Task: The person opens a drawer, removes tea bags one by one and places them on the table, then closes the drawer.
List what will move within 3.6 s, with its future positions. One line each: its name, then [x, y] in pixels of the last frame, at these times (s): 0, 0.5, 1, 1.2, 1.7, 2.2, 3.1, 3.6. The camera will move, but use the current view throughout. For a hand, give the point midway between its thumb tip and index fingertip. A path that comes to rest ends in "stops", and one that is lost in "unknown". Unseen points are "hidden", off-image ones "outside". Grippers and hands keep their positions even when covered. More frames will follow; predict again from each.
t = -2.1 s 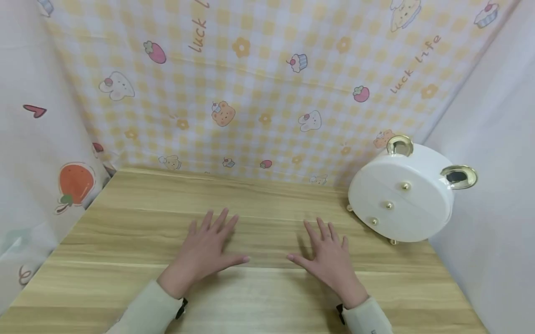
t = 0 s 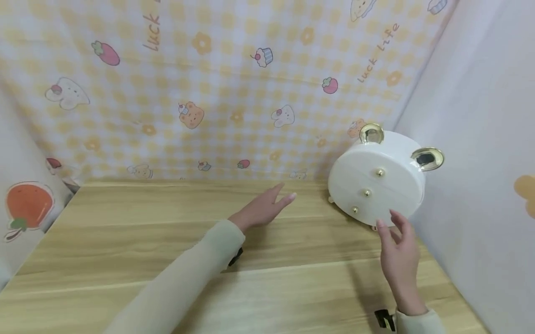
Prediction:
left hand: [287, 189] [312, 180] [321, 176] [318, 178] [323, 175] [323, 176] [331, 173] [329, 173]
right hand: [385, 216] [415, 215] [421, 215] [415, 215] [411, 210] [406, 211] [405, 203] [400, 205]

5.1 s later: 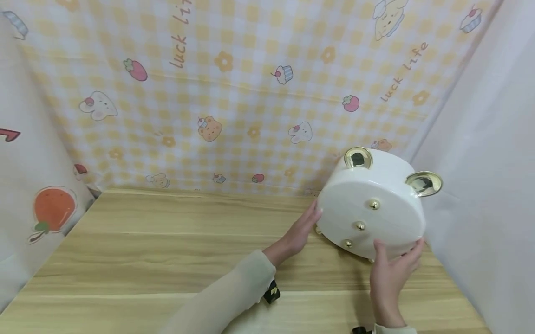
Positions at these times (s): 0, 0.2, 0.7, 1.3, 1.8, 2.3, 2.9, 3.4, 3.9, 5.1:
white round drawer organizer with gold ears: [372, 204] [366, 203] [351, 202] [331, 201] [315, 200] [297, 197] [277, 191] [269, 187] stops
white top drawer with gold knob: [374, 201] [368, 202] [353, 201] [333, 201] [317, 202] [300, 199] [280, 193] [272, 190] stops
left hand: [315, 203] [309, 205] [294, 207] [274, 212] [256, 218] [238, 221] [219, 217] [213, 213] [212, 212] [213, 205]
right hand: [400, 238] [394, 238] [380, 235] [362, 233] [348, 231] [330, 226] [312, 218] [307, 215] [304, 215] [311, 202]

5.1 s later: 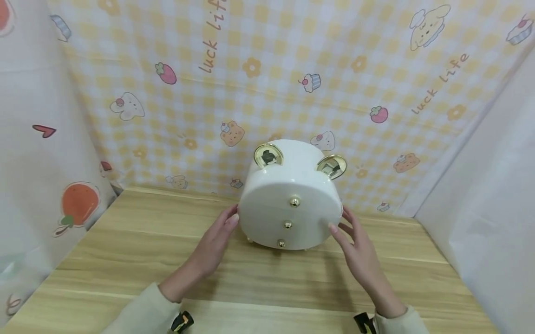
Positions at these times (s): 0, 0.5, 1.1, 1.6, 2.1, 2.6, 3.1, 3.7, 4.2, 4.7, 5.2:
white top drawer with gold knob: [293, 199] [293, 199] [293, 199] [293, 199] [293, 199] [293, 199] [292, 198] [292, 199] [292, 201] [292, 206] [292, 212]
left hand: [234, 211] [236, 212] [274, 240] [292, 239] [297, 227] [296, 210] [299, 206] [302, 208] [300, 213] [299, 222] [300, 233]
right hand: [334, 214] [337, 182] [324, 163] [312, 161] stops

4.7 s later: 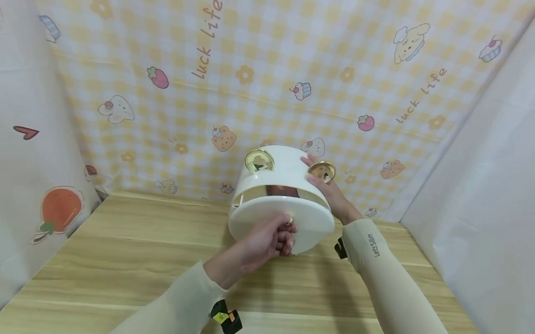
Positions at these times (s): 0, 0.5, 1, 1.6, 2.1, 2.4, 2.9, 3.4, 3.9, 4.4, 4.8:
white top drawer with gold knob: [283, 210] [283, 216] [283, 224] [283, 231] [283, 235] stops
red and black tea bag: [283, 192] [283, 192] [283, 192] [283, 192] [283, 192] [283, 192] [283, 192] [283, 192] [283, 192] [283, 192] [288, 227]
left hand: [290, 226] [291, 237] [293, 248] [293, 263] [294, 272] [293, 273] [296, 278] [290, 300] [271, 220] [279, 221] [281, 221]

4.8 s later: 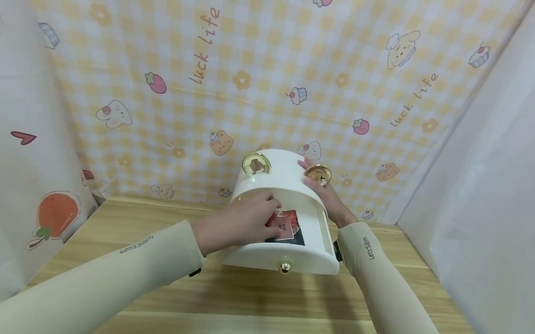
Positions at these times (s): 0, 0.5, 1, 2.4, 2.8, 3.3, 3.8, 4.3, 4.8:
red and black tea bag: [284, 227] [284, 227] [284, 226] [256, 204] [223, 197] [191, 208] [174, 216] [168, 226] [171, 233]
left hand: [278, 223] [279, 227] [278, 225] [249, 193] [217, 180] [179, 192] [164, 202] [161, 213] [165, 220]

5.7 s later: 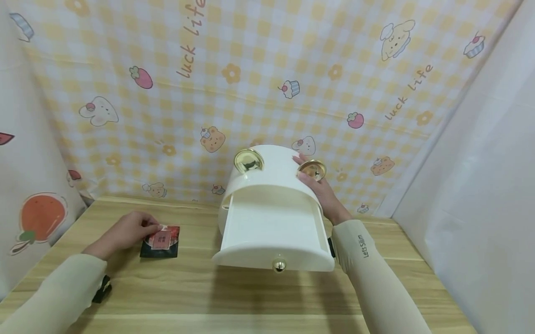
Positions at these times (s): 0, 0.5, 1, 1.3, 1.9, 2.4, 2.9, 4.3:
left hand: [154, 230] [154, 232] [153, 233] [154, 232] [189, 234] [212, 280] [251, 301] [284, 273]

